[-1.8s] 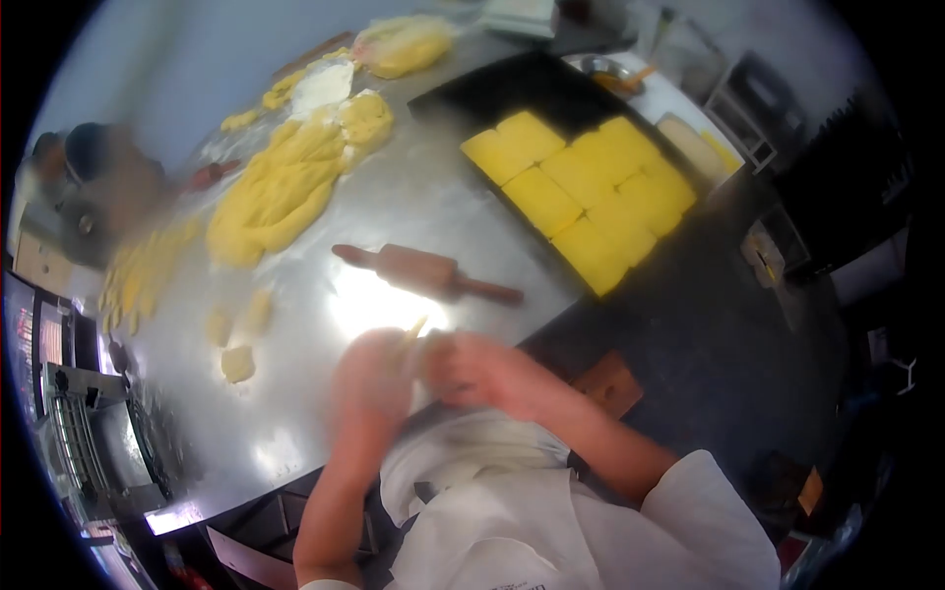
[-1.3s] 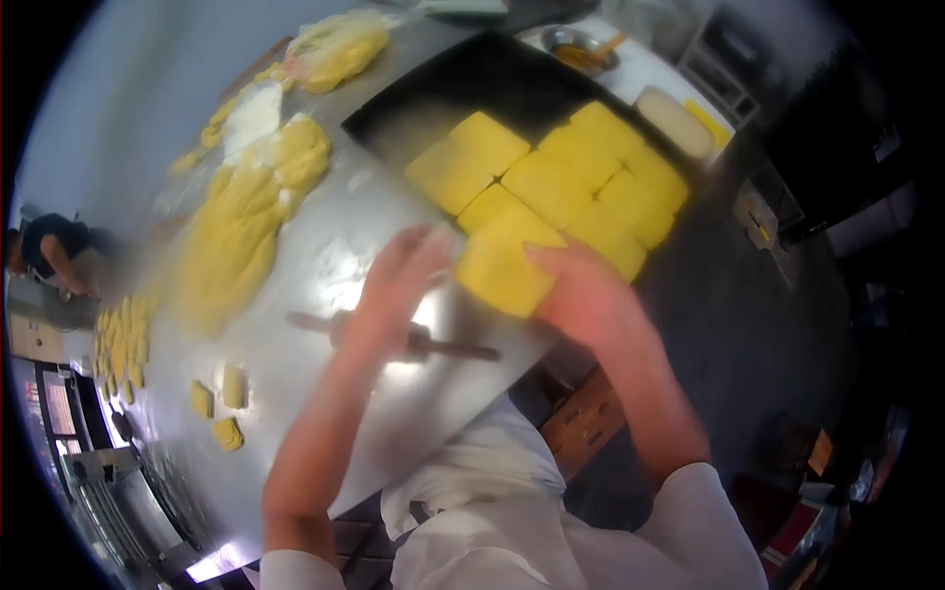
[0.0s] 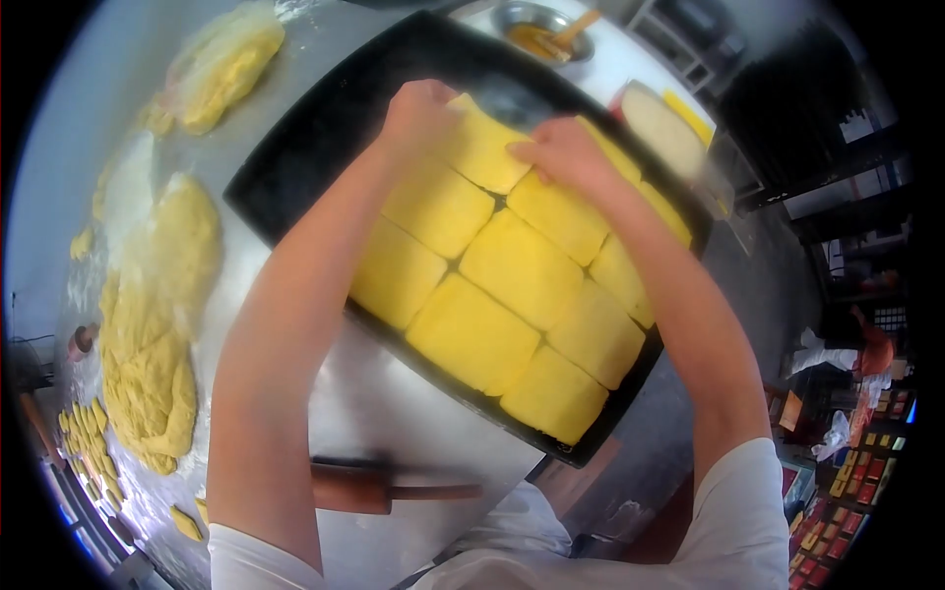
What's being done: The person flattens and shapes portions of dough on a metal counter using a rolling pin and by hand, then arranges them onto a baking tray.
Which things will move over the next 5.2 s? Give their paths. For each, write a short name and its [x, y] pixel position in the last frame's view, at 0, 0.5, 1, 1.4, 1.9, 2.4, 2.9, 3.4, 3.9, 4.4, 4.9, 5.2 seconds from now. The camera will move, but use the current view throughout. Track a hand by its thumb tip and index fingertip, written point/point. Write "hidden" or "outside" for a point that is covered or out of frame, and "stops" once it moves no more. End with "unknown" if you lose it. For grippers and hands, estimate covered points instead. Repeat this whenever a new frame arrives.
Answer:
wooden rolling pin: [343, 488] [343, 488] [343, 488] [343, 488] [343, 488] [343, 488] [402, 483] [342, 452] [358, 448] [363, 454] [373, 449] [376, 446]
yellow dough portion: [225, 555] [225, 555] [225, 555] [225, 555] [225, 555] [225, 555] [225, 555] [225, 555] [229, 553] [235, 558] [303, 550] [306, 527]
left hand: [462, 107]/[454, 103] [509, 231]/[507, 175] [505, 228]/[489, 169] [504, 213]/[460, 141] [509, 228]/[481, 163] [512, 239]/[500, 178] [457, 529]/[455, 511] [376, 572]/[326, 560] [223, 564]/[202, 548] [236, 565]/[226, 565] [324, 543]/[252, 536] [300, 519]/[264, 510]
right hand: [514, 150]/[544, 162] [531, 150]/[545, 157] [539, 137]/[545, 135] [470, 87]/[462, 97] [520, 97]/[520, 90] [543, 124]/[533, 106] [556, 133]/[552, 104] [360, 521]/[322, 494] [368, 499]/[346, 475] [374, 504]/[355, 485] [391, 503]/[374, 485] [392, 503]/[377, 482]

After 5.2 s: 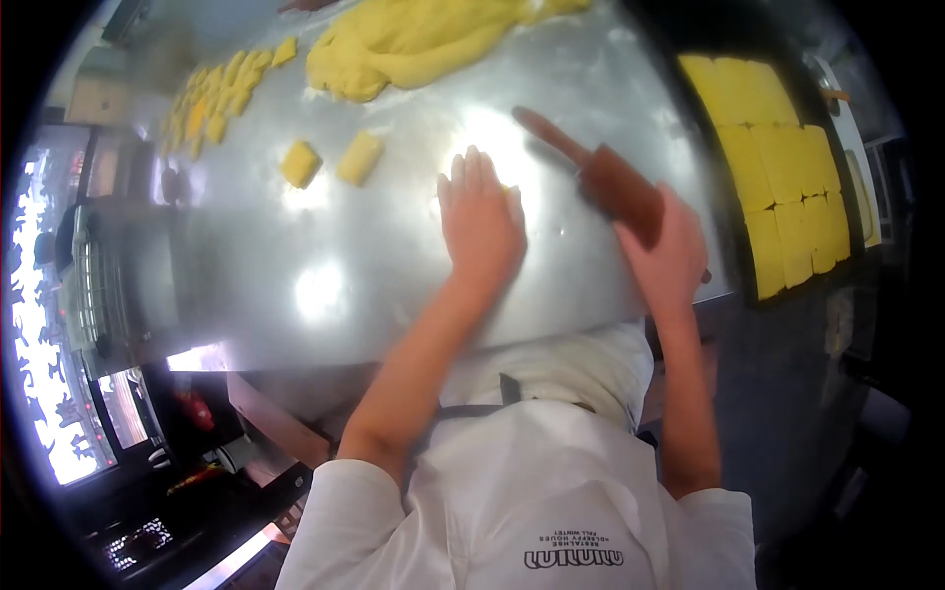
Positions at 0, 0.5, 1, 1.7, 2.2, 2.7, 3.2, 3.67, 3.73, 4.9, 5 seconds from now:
wooden rolling pin: [623, 192] [623, 192] [628, 194] [633, 195] [623, 196] [617, 184] [511, 214] [531, 262] [533, 262] [670, 190] [667, 192]
yellow dough portion: [505, 204] [497, 217] [497, 213] [439, 115] [524, 238] [488, 240] [491, 245] [491, 245] [491, 245] [558, 67] [560, 126]
left hand: [513, 189]/[486, 153] [510, 142]/[479, 106] [490, 209]/[487, 175] [486, 141]/[458, 110] [553, 231]/[512, 170] [566, 251]/[532, 192] [430, 196]/[423, 223] [441, 233]/[431, 256] [441, 238]/[431, 257] [551, 101]/[551, 90] [546, 168]/[555, 145]
right hand: [627, 228]/[661, 180] [631, 227]/[666, 182] [632, 230]/[671, 188] [633, 229]/[673, 187] [637, 241]/[663, 187] [614, 229]/[649, 178] [518, 212]/[535, 175] [533, 283]/[545, 208] [535, 290]/[547, 212] [670, 217]/[709, 200] [667, 220]/[707, 202]

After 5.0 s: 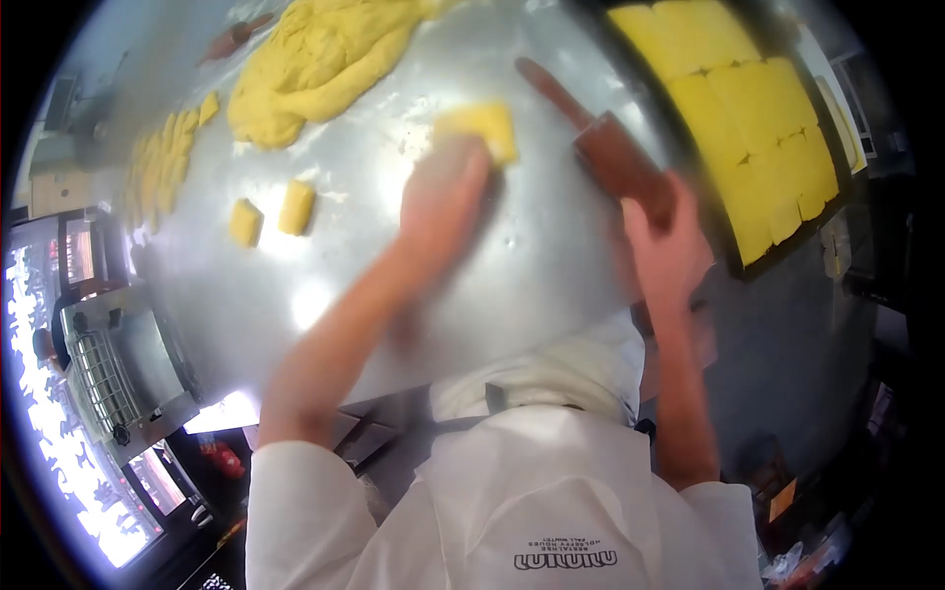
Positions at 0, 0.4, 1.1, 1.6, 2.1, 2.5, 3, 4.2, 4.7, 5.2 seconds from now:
wooden rolling pin: [623, 168] [614, 171] [604, 180] [600, 182] [473, 251] [510, 234] [582, 202] [518, 226] [581, 167] [580, 173]
yellow dough portion: [477, 134] [497, 238] [501, 250] [466, 274] [478, 280] [478, 280] [485, 296] [484, 290] [499, 292] [495, 286]
left hand: [477, 179]/[481, 151] [509, 280]/[487, 181] [536, 239]/[470, 192] [569, 265]/[505, 205] [389, 243]/[385, 270] [377, 225]/[377, 217] [472, 304]/[443, 289] [381, 237]/[377, 223] [492, 263]/[468, 251] [499, 338]/[495, 292]
right hand: [625, 206]/[668, 175] [616, 210]/[660, 173] [606, 219]/[652, 178] [604, 220]/[649, 177] [499, 280]/[509, 220] [528, 204]/[548, 184] [585, 244]/[625, 197] [555, 178]/[561, 173] [604, 189]/[625, 168] [598, 198]/[625, 175]

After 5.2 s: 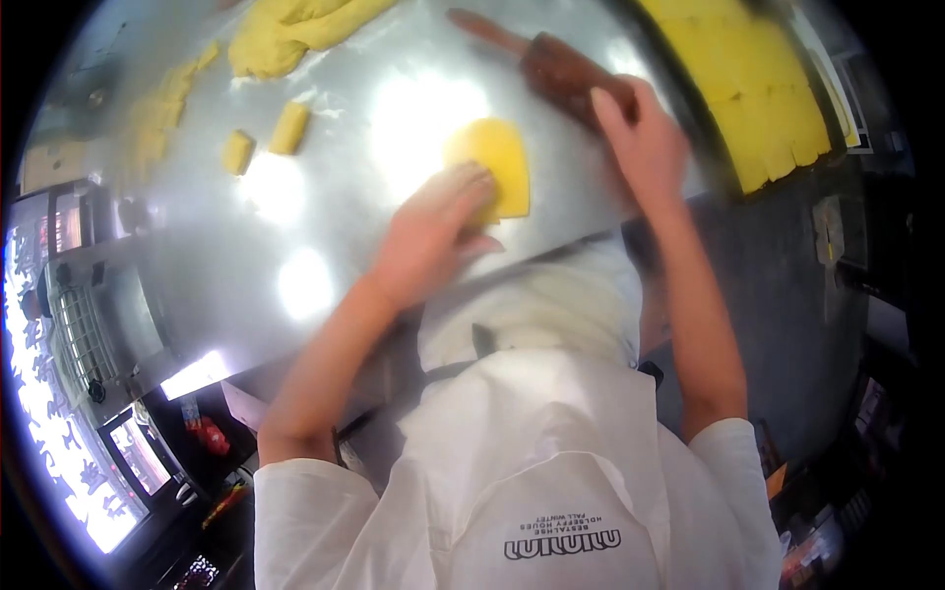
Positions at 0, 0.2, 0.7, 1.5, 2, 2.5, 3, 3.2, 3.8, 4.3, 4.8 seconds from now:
wooden rolling pin: [574, 81] [572, 80] [567, 76] [534, 157] [594, 124] [484, 175] [484, 143] [488, 169] [514, 107] [590, 69] [577, 77]
yellow dough portion: [490, 170] [488, 171] [463, 155] [460, 164] [483, 158] [450, 134] [450, 134] [450, 134] [450, 134] [481, 143] [385, 190]
left hand: [493, 242]/[489, 185] [497, 237]/[495, 138] [559, 220]/[525, 127] [417, 162]/[403, 127] [532, 165]/[471, 103] [395, 167]/[394, 166] [396, 141]/[388, 149] [406, 165]/[399, 190] [375, 70]/[385, 75] [484, 115]/[461, 108] [310, 203]/[304, 195]
right hand: [593, 100]/[619, 89] [592, 97]/[615, 84] [586, 91]/[610, 80] [548, 193]/[550, 180] [597, 168]/[641, 128] [504, 178]/[518, 129] [504, 121]/[522, 96] [505, 167]/[521, 112] [546, 76]/[561, 70] [610, 91]/[637, 79] [598, 100]/[629, 79]

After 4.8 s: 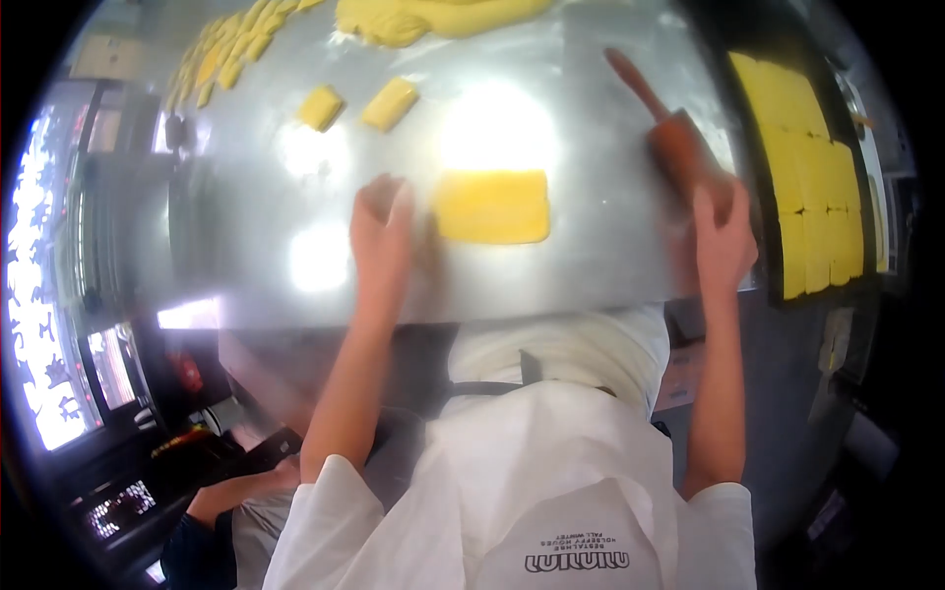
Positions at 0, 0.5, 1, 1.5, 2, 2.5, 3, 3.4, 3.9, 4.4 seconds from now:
wooden rolling pin: [687, 159] [616, 155] [575, 151] [564, 193] [637, 173] [526, 213] [509, 191] [659, 136] [679, 158] [674, 163]
yellow dough portion: [492, 206] [492, 206] [492, 210] [490, 210] [508, 205] [501, 213] [501, 213] [514, 205] [556, 181] [547, 208]
left hand: [404, 191]/[394, 179] [421, 190]/[415, 167] [434, 209]/[427, 190] [438, 211]/[433, 189] [538, 225]/[487, 159] [393, 204]/[398, 196] [409, 192]/[408, 216] [476, 200]/[459, 191] [551, 152]/[528, 148] [513, 269]/[503, 255]
right hand: [700, 188]/[727, 176] [625, 190]/[663, 160] [595, 185]/[623, 156] [577, 221]/[585, 209] [636, 213]/[676, 179] [557, 239]/[560, 177] [534, 174]/[548, 127] [700, 149]/[695, 146] [708, 172]/[710, 167] [705, 177]/[709, 170]

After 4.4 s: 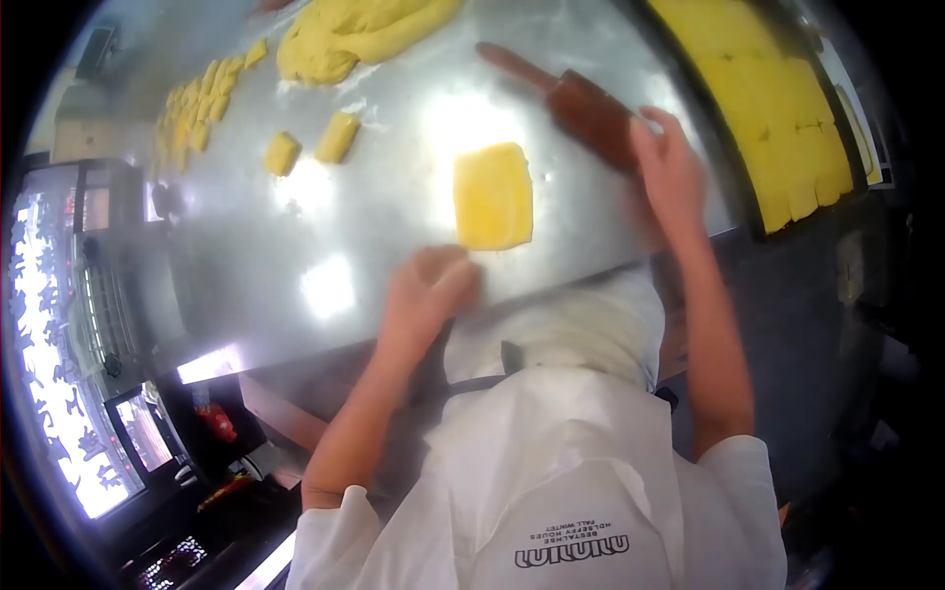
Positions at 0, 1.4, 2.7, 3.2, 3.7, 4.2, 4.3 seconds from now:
wooden rolling pin: [596, 119] [483, 178] [572, 123] [555, 111] stops
left hand: [463, 261]/[456, 251] [405, 165]/[398, 190] [524, 277]/[505, 195] [479, 216]/[461, 164] [445, 182]/[431, 140] stops
right hand: [634, 124]/[644, 117] [503, 159]/[519, 134] [617, 158]/[644, 113] [500, 140]/[483, 130] [492, 136]/[481, 135] [485, 139]/[480, 139] [497, 123]/[488, 121]

